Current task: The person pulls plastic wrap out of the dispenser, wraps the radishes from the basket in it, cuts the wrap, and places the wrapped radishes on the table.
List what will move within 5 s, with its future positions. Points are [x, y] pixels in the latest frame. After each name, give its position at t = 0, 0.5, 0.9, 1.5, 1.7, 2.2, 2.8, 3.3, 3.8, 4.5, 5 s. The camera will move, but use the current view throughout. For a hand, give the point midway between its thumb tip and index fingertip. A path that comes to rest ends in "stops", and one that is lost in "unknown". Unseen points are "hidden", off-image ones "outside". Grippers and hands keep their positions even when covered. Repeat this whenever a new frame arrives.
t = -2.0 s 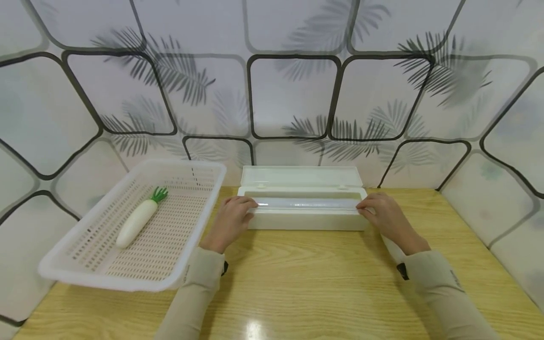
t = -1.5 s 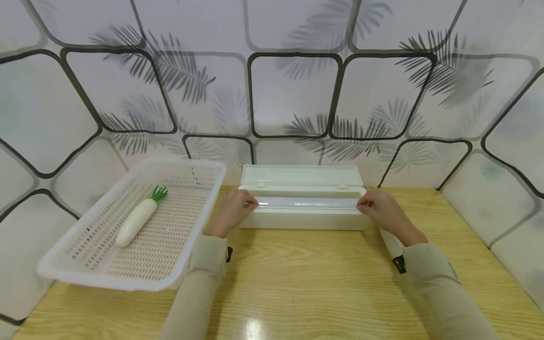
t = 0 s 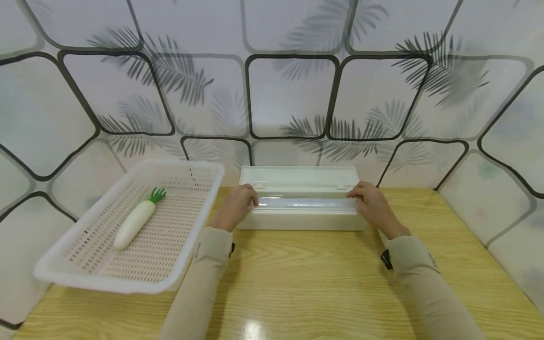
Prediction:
clear plastic wrap sheet: [304, 199] [304, 199] [305, 194] [304, 190] [303, 188] [304, 185] [306, 181] [308, 175] [312, 177] [314, 221] [312, 253]
left hand: [253, 202] [257, 196] [254, 187] [251, 179] [251, 176] [248, 166] [246, 152] [245, 142] [243, 144] [239, 237] [244, 300]
right hand: [352, 196] [352, 195] [354, 186] [359, 177] [359, 174] [364, 164] [373, 150] [386, 139] [399, 143] [410, 228] [393, 284]

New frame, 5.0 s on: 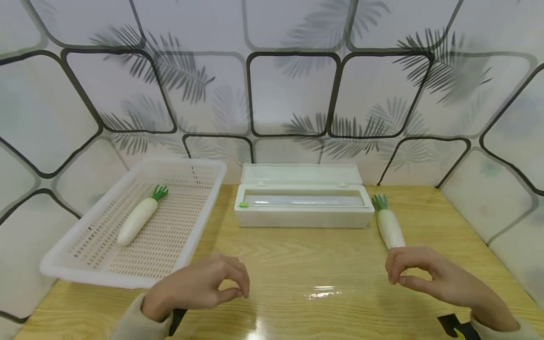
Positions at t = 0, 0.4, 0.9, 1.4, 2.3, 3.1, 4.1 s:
clear plastic wrap sheet: [313, 250] [310, 260] [308, 262] stops
left hand: [245, 296] [248, 304] [250, 308] [253, 302] [251, 307] [252, 297] [172, 212]
right hand: [394, 281] [378, 300] [369, 306] [366, 298] [364, 311] stops

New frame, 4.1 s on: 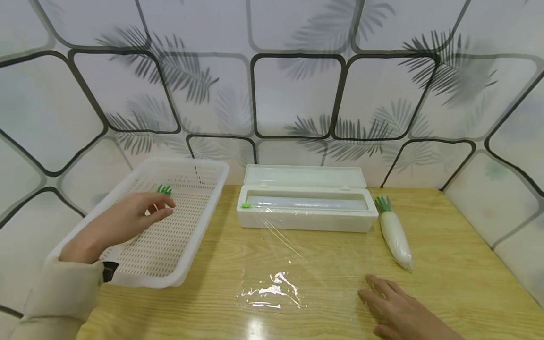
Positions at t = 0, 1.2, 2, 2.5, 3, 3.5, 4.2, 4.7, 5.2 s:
white radish with green leaves: [146, 214] [146, 214] [146, 214] [146, 214] [150, 210] [153, 205] [162, 193] [182, 194] [194, 196]
left hand: [175, 212] [149, 199] [141, 201] unknown

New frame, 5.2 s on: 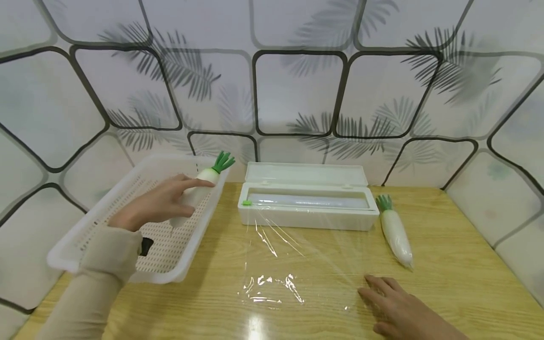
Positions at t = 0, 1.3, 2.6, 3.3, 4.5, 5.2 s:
white radish with green leaves: [196, 193] [241, 202] [290, 226] [305, 237] [310, 261] [310, 262]
left hand: [203, 197] [242, 212] [283, 242] [294, 250] [308, 275] [313, 279]
right hand: [365, 311] [365, 310] [365, 309] [365, 309] [365, 309] [369, 298]

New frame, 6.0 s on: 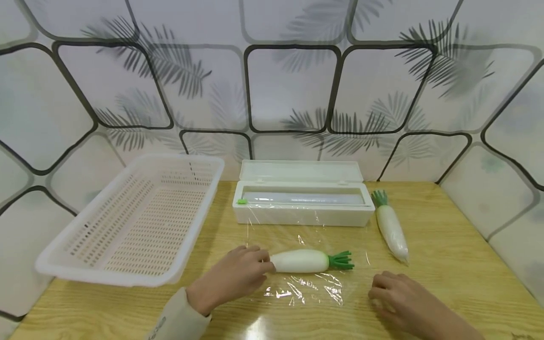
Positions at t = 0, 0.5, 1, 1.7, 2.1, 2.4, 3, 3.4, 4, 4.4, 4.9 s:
clear plastic wrap sheet: [305, 257] [306, 257] [306, 256] [307, 251] [308, 248] stops
left hand: [268, 275] [249, 293] [244, 296] [244, 282] [244, 272] [244, 263] [248, 251] [248, 245] [248, 243] [248, 250] [248, 255]
right hand: [372, 305] [375, 307] [372, 306] [383, 282] [377, 267] [376, 258] [376, 249] [372, 243] [368, 241] [366, 245] [364, 247]

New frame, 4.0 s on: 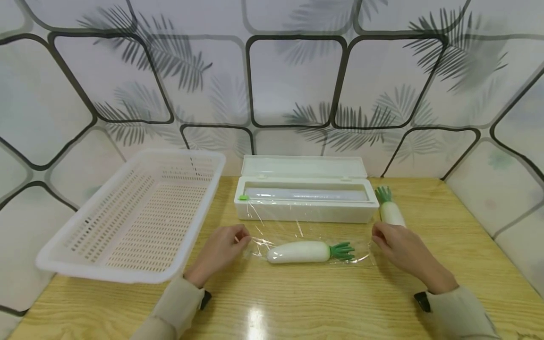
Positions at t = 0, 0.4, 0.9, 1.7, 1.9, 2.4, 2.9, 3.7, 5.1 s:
white radish with green leaves: [307, 251] [307, 251] [307, 251] [307, 253] [307, 252] [307, 250] [307, 243] [306, 230] [305, 229]
clear plastic wrap sheet: [309, 242] [308, 242] [308, 243] [307, 242] [307, 242] [307, 240] [307, 236] [306, 226] [302, 225]
left hand: [250, 240] [250, 247] [250, 252] [270, 255] [273, 257] [271, 250] [271, 244] [271, 228] [258, 216]
right hand: [372, 239] [369, 243] [368, 245] [346, 253] [344, 254] [345, 249] [346, 240] [343, 226] [346, 228]

